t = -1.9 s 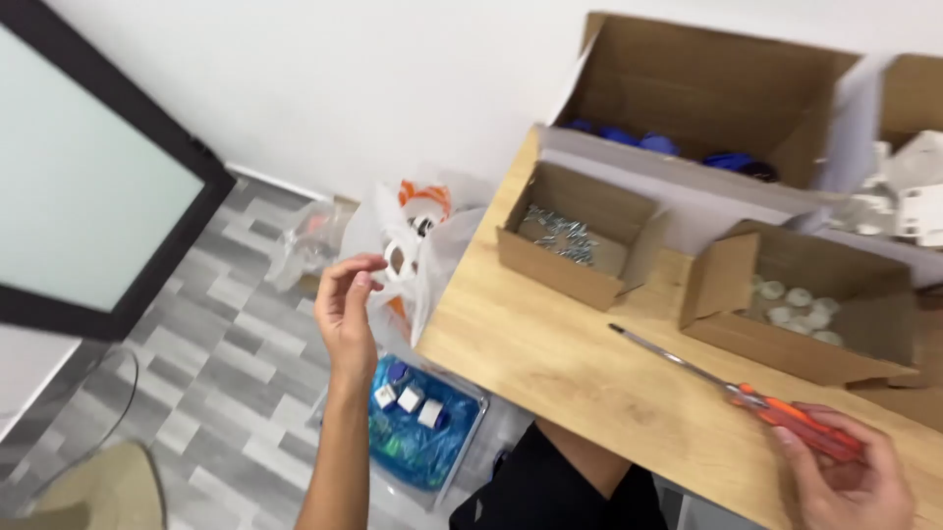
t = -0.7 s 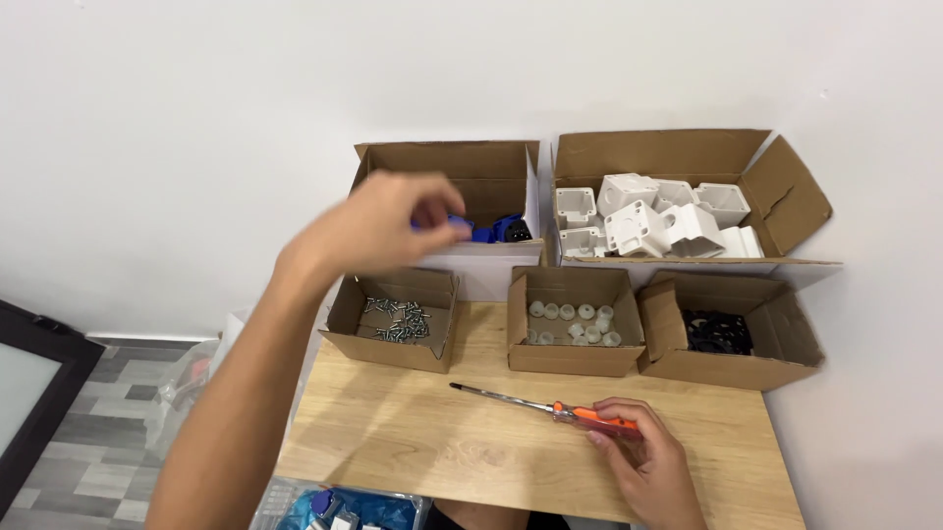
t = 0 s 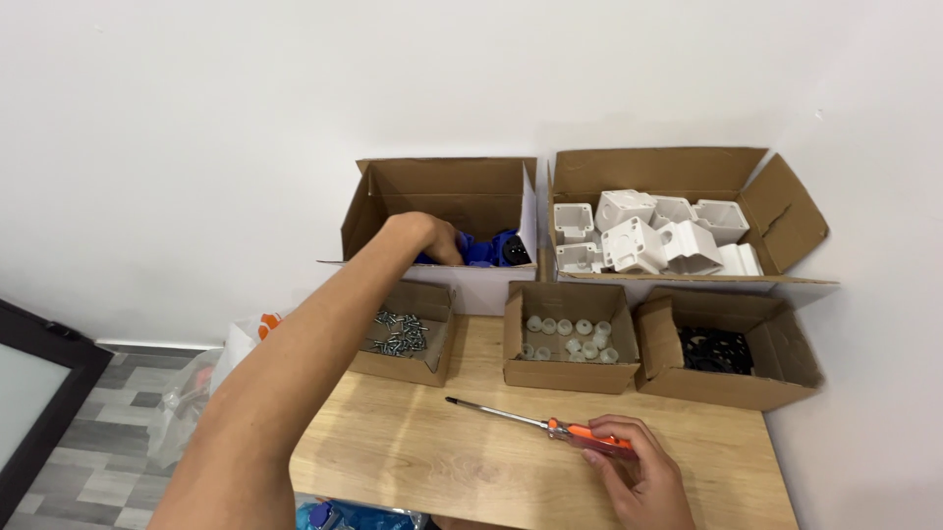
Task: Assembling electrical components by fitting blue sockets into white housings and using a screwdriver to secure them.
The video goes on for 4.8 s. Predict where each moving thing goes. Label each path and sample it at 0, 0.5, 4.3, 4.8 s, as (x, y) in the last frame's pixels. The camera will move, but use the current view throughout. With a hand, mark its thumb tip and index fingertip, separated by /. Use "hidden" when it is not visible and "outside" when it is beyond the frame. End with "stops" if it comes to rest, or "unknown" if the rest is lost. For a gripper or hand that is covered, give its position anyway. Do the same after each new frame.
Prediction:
left hand: (461, 276)/(459, 251) (479, 248)/(444, 227) unknown

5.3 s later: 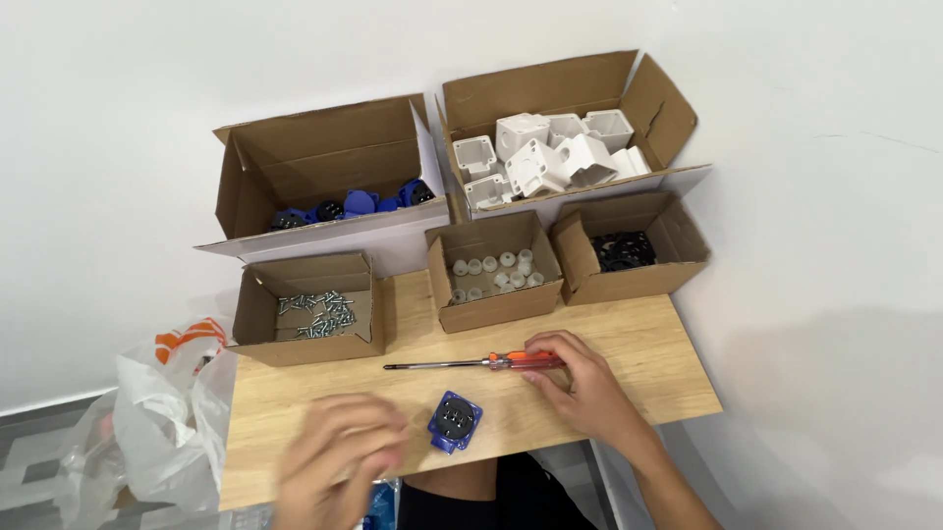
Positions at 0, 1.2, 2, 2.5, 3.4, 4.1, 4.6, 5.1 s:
blue socket with black core: (454, 421) (457, 420) (453, 411) (446, 409) (453, 405) (457, 401) stops
black rubber gasket: hidden hidden (547, 294) (451, 400) (452, 400) (457, 399) (459, 396) (462, 392)
left hand: (396, 459)/(401, 434) (474, 451)/(456, 393) (475, 447)/(439, 376) (443, 426)/(430, 409) (444, 420)/(443, 413) (474, 432)/(436, 382) stops
right hand: (528, 373)/(527, 353) (651, 246)/(636, 241) (580, 307)/(582, 290) (480, 397)/(474, 387) (484, 409)/(473, 405) (500, 398)/(481, 399) (494, 399)/(480, 396) (500, 392)/(486, 394)

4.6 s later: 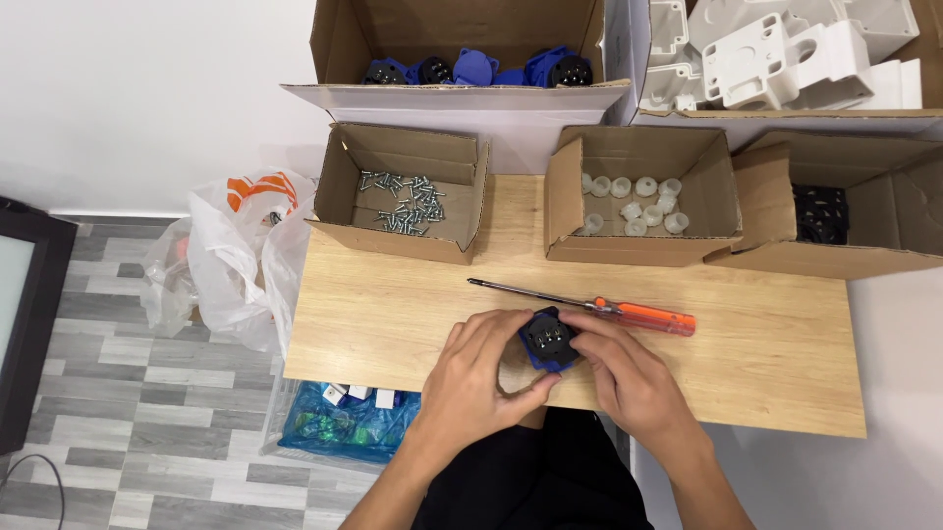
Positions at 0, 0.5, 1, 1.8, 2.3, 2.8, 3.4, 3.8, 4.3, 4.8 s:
left hand: (556, 376)/(533, 316) (556, 373)/(531, 314) (549, 373)/(535, 347) (519, 366)/(522, 357) (539, 377)/(522, 330) (541, 376)/(523, 329) (538, 373)/(525, 324) (501, 336)/(522, 322) (488, 327)/(518, 316) (512, 355)/(511, 328)
right hand: (589, 351)/(573, 342) (596, 344)/(580, 341) (585, 346)/(567, 340) (563, 358)/(558, 349) (561, 361)/(557, 350) (551, 377)/(549, 361) (567, 361)/(548, 356) (578, 358)/(553, 360) stops

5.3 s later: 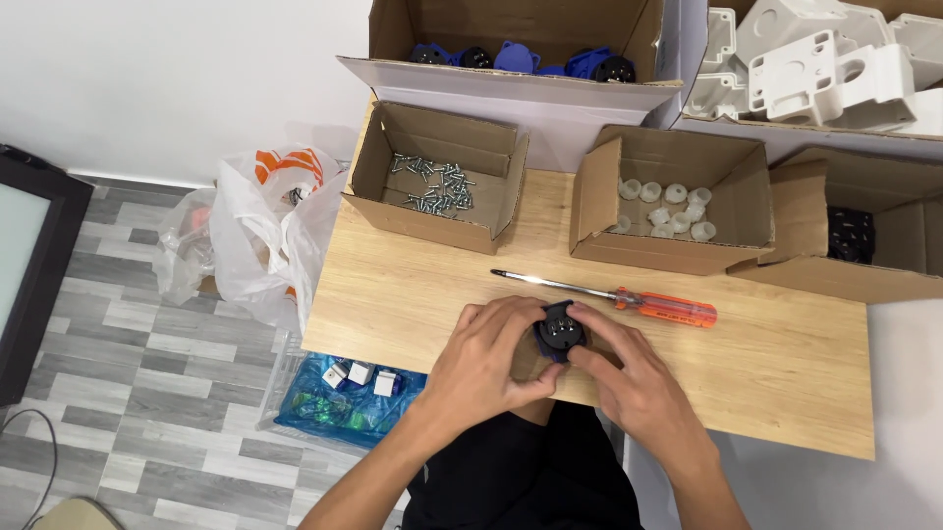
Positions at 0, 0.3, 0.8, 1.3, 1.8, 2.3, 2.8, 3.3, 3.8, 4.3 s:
blue socket with black core: (558, 330) (561, 329) (559, 327) (561, 327) (563, 334) (581, 342) (588, 346) (589, 353) (574, 342) (567, 329)
black rubber gasket: (560, 327) (561, 328) (559, 326) (561, 326) (564, 332) (581, 342) (588, 346) (589, 355) (575, 344) (571, 331)
left hand: (559, 365)/(543, 316) (558, 365)/(548, 317) (555, 370)/(548, 342) (555, 366)/(548, 346) (561, 370)/(550, 319) (569, 369)/(576, 324) (573, 348)/(580, 329) (585, 369)/(583, 328) (571, 371)/(598, 313) (569, 356)/(581, 290)
right hand: (601, 357)/(572, 354) (603, 359)/(572, 356) (571, 369)/(570, 346) (570, 363)/(573, 342) (600, 342)/(590, 303) (606, 347)/(604, 328) (607, 349)/(609, 336) (610, 354)/(607, 342) (617, 341)/(613, 327) (763, 82)/(838, 7)

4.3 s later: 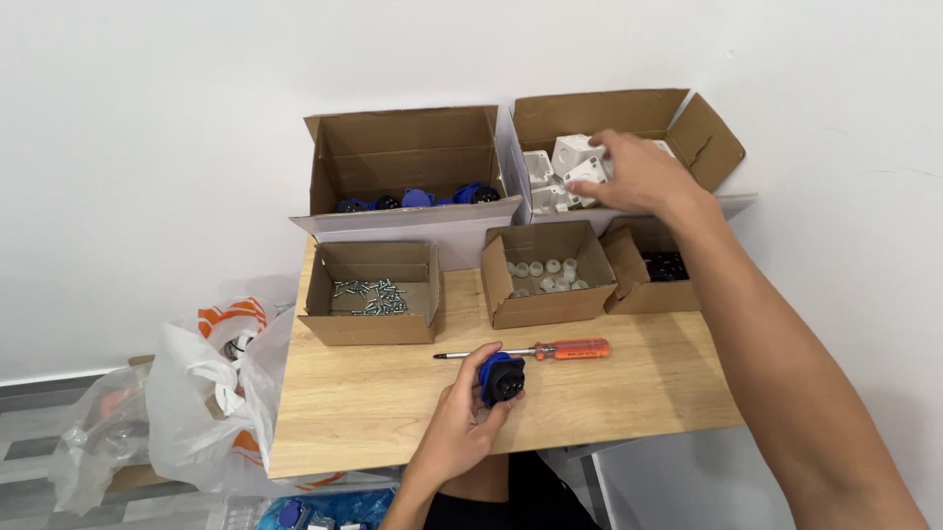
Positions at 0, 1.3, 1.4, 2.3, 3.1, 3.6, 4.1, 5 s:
blue socket with black core: (501, 378) (462, 367) (460, 373) (516, 396) stops
black rubber gasket: (504, 380) (467, 368) (465, 374) hidden hidden hidden hidden hidden
white plastic housing: (589, 180) (550, 369) (530, 386) (518, 402) stops
left hand: (508, 401)/(502, 345) (477, 390)/(453, 344) (478, 398)/(449, 347) (535, 422)/(531, 369) (532, 411)/(533, 372) (531, 411)/(535, 374) (531, 421)/(535, 383) (544, 437)/(519, 375)
right hand: (566, 186)/(591, 142) (555, 405)/(552, 339) (536, 416)/(531, 358) (519, 430)/(516, 368) (521, 425)/(518, 368) (522, 427)/(519, 360) (526, 431)/(519, 360) (533, 289)/(520, 272)

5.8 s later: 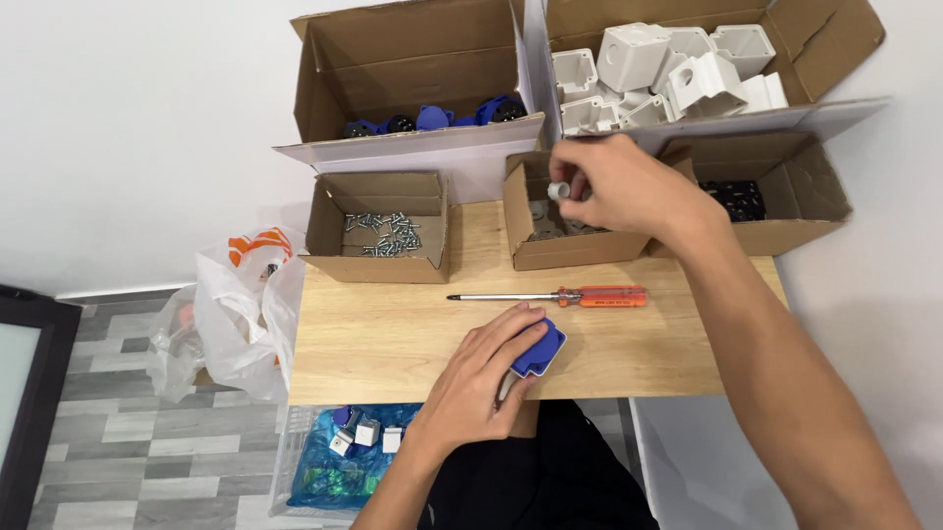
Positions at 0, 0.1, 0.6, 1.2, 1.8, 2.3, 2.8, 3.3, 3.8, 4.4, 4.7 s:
blue socket with black core: (538, 347) (537, 347) (536, 357) (537, 360) (532, 357) (530, 360) (530, 373) (551, 392) (526, 356) (524, 354) (520, 351)
small translucent white cap: (558, 190) (563, 199) (614, 339) (599, 353) (580, 357) (572, 358) (574, 364) hidden hidden hidden hidden
left hand: (535, 375)/(545, 326) (538, 375)/(543, 324) (563, 399)/(531, 323) (555, 385)/(551, 326) (559, 384)/(538, 327) (555, 386)/(533, 327) (552, 393)/(529, 342) (540, 377)/(559, 369) (532, 377)/(519, 334) (525, 394)/(511, 323) (419, 243)/(412, 222)
right hand: (569, 207)/(562, 195) (566, 215)/(557, 200) (608, 361)/(615, 336) (600, 374)/(596, 355) (582, 372)/(578, 352) (571, 374)/(571, 352) (574, 378)/(578, 368) (594, 354)/(581, 361) (590, 327)/(599, 298) (606, 320)/(600, 287) (604, 317)/(599, 285)

